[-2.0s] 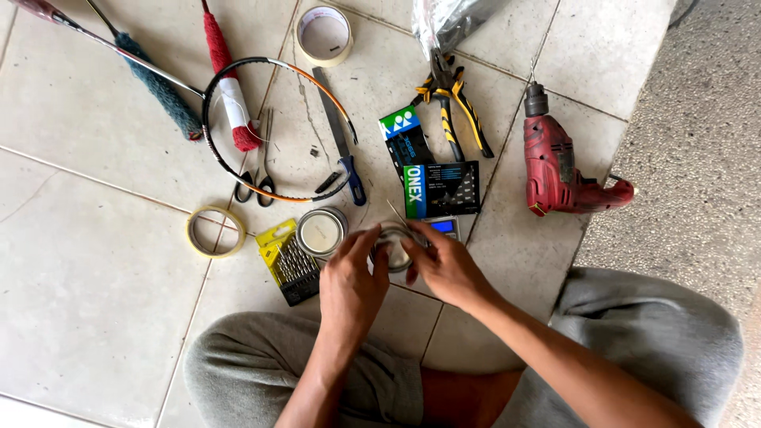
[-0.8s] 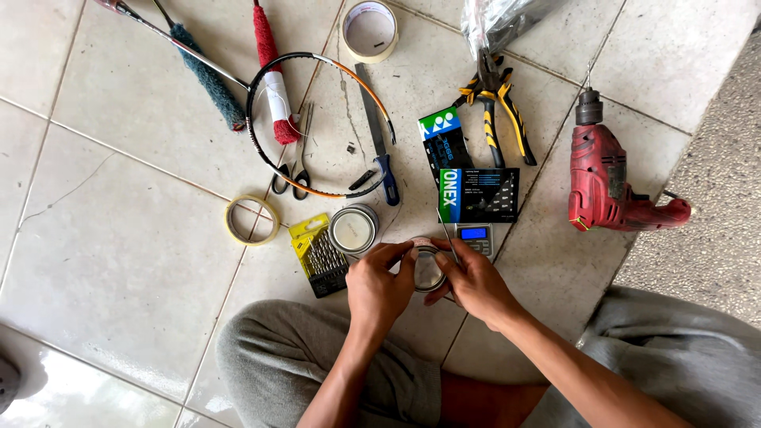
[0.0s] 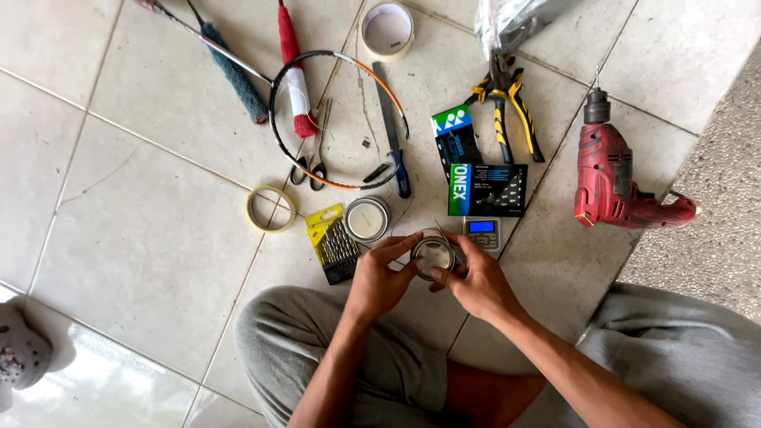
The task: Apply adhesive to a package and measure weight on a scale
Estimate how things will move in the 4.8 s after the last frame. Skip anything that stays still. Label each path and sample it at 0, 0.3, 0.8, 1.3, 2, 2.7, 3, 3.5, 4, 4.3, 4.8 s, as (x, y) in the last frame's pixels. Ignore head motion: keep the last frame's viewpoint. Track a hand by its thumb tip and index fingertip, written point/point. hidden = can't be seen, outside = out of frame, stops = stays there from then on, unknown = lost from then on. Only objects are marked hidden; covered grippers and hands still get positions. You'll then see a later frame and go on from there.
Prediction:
small white tin can: (433, 257) (432, 257) (433, 256) (434, 259) (444, 49) stops
thin metal rod tool: (442, 232) (449, 231) (486, 208) (528, 180) (582, 106) (581, 106) (564, 122) (469, 190) (463, 191) (466, 191) (474, 186)
Yonex BG66 Ultimax string package: (455, 136) (455, 136) (455, 136) (455, 136) (455, 136) (459, 135) (456, 107) (453, 138) (468, 147) (472, 148) (475, 148)
left hand: (421, 257)/(422, 232) (420, 258)/(418, 236) (425, 254)/(419, 235) (447, 280)/(417, 233) (462, 76)/(428, 24) (439, 128)/(441, 122) (418, 113)/(411, 106) (436, 187)/(426, 192) (442, 193)/(447, 189) stops
right hand: (426, 273)/(433, 233) (425, 271)/(431, 239) (431, 248)/(439, 233) (539, 208)/(551, 197) (597, 139)/(594, 135) (595, 137)/(586, 140) (588, 150)/(579, 151) (483, 206)/(494, 209) (477, 206)/(485, 228) (486, 203)/(499, 236) (486, 204)/(509, 238)

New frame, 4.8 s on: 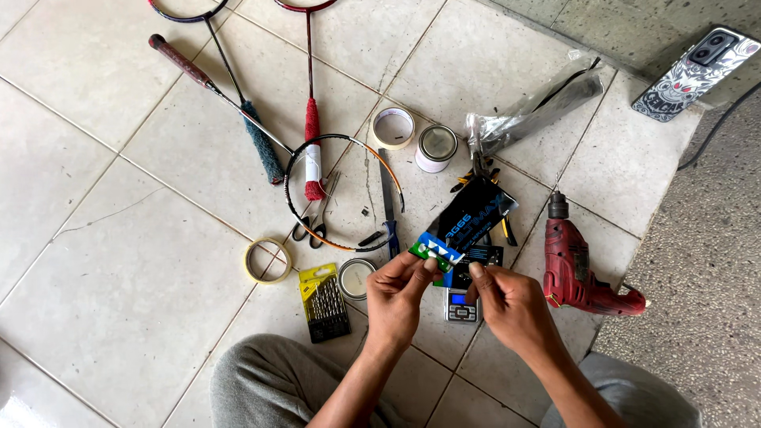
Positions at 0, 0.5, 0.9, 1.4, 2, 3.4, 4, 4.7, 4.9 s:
thin metal rod tool: (461, 257) (470, 267) (487, 257) (573, 208) (576, 209) (593, 202) (599, 200) (551, 211) (537, 218)
Yonex BG66 Ultimax string package: (464, 224) (474, 232) (452, 214) (439, 226) (405, 229) (434, 209) (420, 210) stops
left hand: (434, 263)/(439, 257) (441, 263)/(439, 253) (431, 257)/(430, 246) (430, 255)/(428, 249) (426, 252)/(430, 247) (420, 232)/(412, 232) (415, 253)/(404, 243) (286, 256)/(329, 259) (386, 301)/(345, 251)
right hand: (471, 272)/(489, 305) (481, 272)/(472, 300) (490, 281)/(495, 282) (573, 237)/(568, 247) (573, 238)/(569, 250) (588, 230)/(577, 245) (596, 225)/(582, 243) (551, 236)/(538, 239) (525, 251)/(512, 239)

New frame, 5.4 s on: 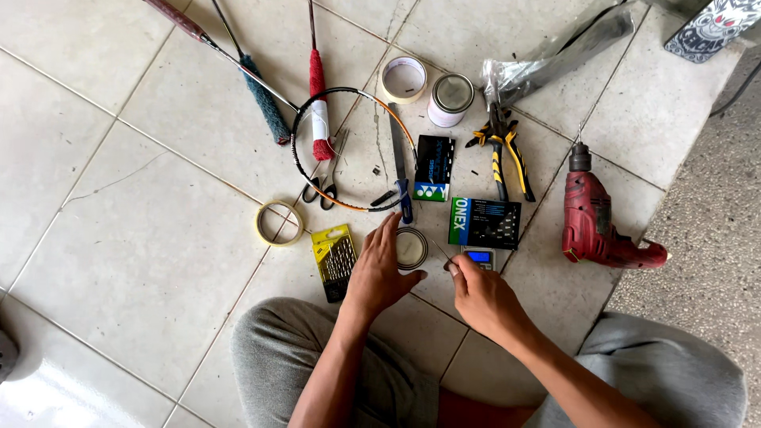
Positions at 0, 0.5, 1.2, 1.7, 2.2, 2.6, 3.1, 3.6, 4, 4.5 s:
thin metal rod tool: (442, 252) (435, 256) (432, 258) (432, 262) (506, 235) (526, 213) (527, 213) (527, 215) (527, 217) (513, 243)
left hand: (422, 279)/(400, 211) (422, 274)/(402, 217) (412, 277)/(410, 217) (409, 277)/(414, 234) (436, 266)/(410, 223) (431, 256)/(412, 235) stops
right hand: (454, 272)/(451, 272) (447, 276)/(439, 277) (438, 272)/(429, 275) (437, 273)/(426, 278) (520, 239)/(510, 241) (517, 234)/(527, 221) (521, 237)/(527, 222) (515, 233)/(517, 230) (513, 234)/(509, 236) (510, 250)/(508, 245)

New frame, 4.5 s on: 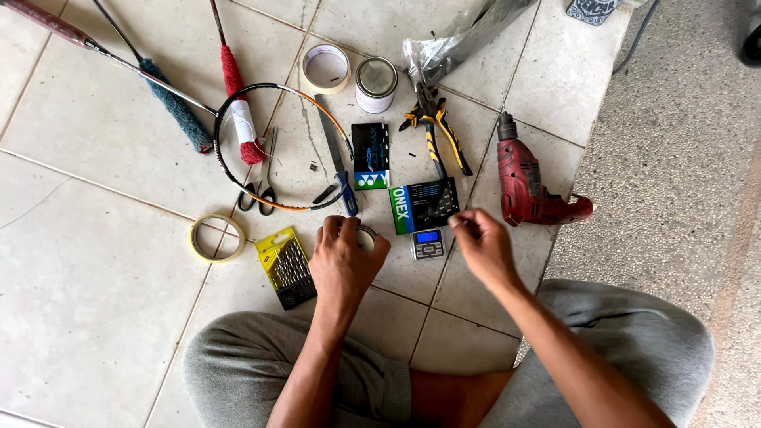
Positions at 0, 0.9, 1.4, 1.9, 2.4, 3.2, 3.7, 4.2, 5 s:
thin metal rod tool: (455, 218) (396, 248) (395, 240) (391, 245) (389, 244) (471, 191) (490, 186) (470, 189) (474, 196)
black Yonex package with large lettering: (424, 206) (424, 206) (424, 206) (424, 206) (424, 206) (424, 205) (438, 184) (425, 206) (421, 205)
left hand: (376, 240)/(358, 227) (380, 242)/(364, 231) (356, 236)/(348, 211) (356, 242)/(355, 220) (360, 247)/(356, 219) (383, 257)/(359, 223) stops
right hand: (454, 225)/(452, 220) (388, 282)/(375, 267) (405, 260)/(395, 255) (405, 267)/(392, 260) (401, 265)/(389, 257) (457, 203)/(463, 201) (472, 195)/(470, 196) (460, 208)/(457, 208) (459, 218)/(467, 217)

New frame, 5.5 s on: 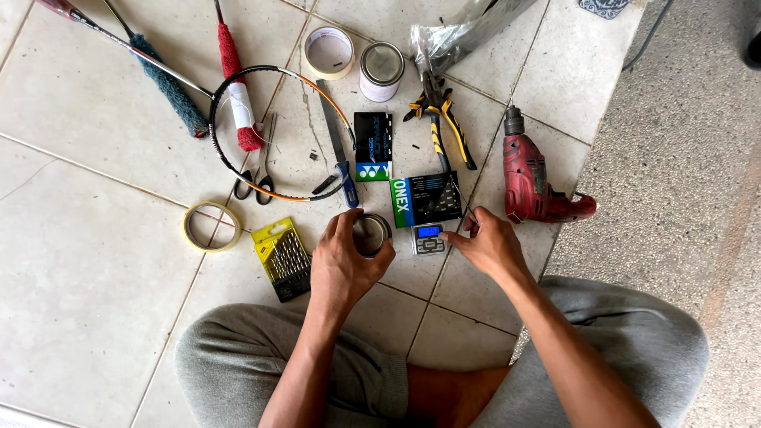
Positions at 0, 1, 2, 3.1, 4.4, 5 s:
round metal can lid: (367, 233) (349, 225) (354, 222) stops
thin metal rod tool: (460, 199) hidden (410, 235) (462, 215) stops
left hand: (387, 247)/(362, 213) (365, 228)/(354, 210) (361, 222)/(350, 214) stops
right hand: (447, 235)/(469, 230) (407, 239)/(403, 241) (422, 245)/(420, 238) (490, 232)/(489, 233) (487, 226)/(489, 221) (486, 233)/(488, 226)

